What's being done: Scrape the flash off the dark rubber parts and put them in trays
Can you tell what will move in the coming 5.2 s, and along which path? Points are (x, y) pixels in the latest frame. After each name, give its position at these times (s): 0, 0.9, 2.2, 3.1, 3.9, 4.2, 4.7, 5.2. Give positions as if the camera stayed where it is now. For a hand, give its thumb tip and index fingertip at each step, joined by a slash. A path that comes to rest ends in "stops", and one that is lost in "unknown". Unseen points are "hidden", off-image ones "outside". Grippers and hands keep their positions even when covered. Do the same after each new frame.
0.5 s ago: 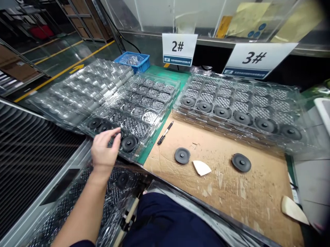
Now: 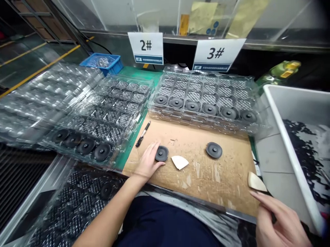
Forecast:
white wedge-shaped sponge: (180, 162) (180, 162) hidden (190, 156) (198, 196) (194, 174) (189, 179) (179, 189)
dark rubber disc: (161, 154) (187, 187) (157, 157) hidden (217, 221) (203, 201) (178, 173) (176, 170)
left hand: (164, 162)/(161, 142) (187, 171)/(187, 168) (149, 155)/(155, 146) (199, 181)/(198, 165) (222, 211)/(229, 220) (198, 196)/(210, 189) (169, 170)/(178, 159) (180, 176)/(181, 160)

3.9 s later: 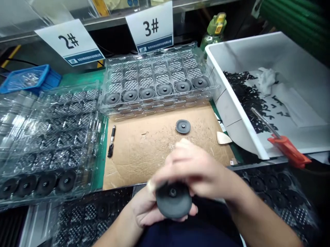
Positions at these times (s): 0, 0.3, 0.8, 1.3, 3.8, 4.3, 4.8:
white wedge-shaped sponge: (152, 185) (171, 157) (159, 166) (128, 189) (146, 175) (160, 147) (162, 151)
dark rubber disc: (174, 198) (160, 187) (140, 169) (131, 169) hidden (146, 166) (142, 166)
left hand: (177, 187)/(189, 190) (153, 184)/(169, 170) (127, 172)/(141, 154) (132, 174)/(140, 155) unknown
right hand: (173, 181)/(156, 185) (178, 161)/(171, 150) (164, 163)/(159, 156) (131, 186)/(117, 177) (171, 183)/(147, 179) (167, 153)/(154, 149) (162, 163)/(152, 148)

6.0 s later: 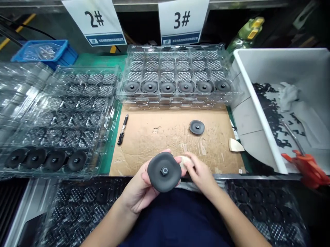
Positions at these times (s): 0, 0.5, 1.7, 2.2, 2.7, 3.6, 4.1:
white wedge-shaped sponge: (184, 162) (173, 152) (185, 174) (134, 178) (160, 148) stops
dark rubber disc: (164, 172) (181, 172) (169, 172) (156, 164) (133, 174) (149, 165) (146, 126)
left hand: (153, 174)/(170, 152) (171, 175)/(177, 157) (170, 178)/(170, 156) (156, 179)/(167, 162) (115, 166)/(146, 157) (137, 163)/(145, 173) (137, 125)/(141, 130)
right hand: (190, 162)/(185, 154) (192, 166)/(177, 150) (189, 182)/(176, 168) (153, 176)/(134, 167) (164, 148)/(159, 141) (157, 166)/(164, 176) (150, 131)/(158, 136)

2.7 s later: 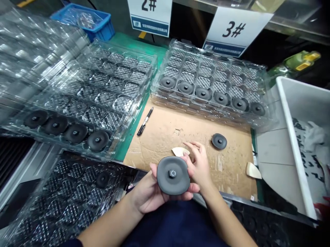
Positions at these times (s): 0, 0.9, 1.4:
dark rubber disc: (173, 176) (181, 168) (182, 127)
left hand: (156, 163)/(186, 161) (172, 164)/(172, 176) (177, 125)/(175, 130)
right hand: (186, 154)/(182, 145) (195, 174)/(193, 184) (174, 132)/(179, 139)

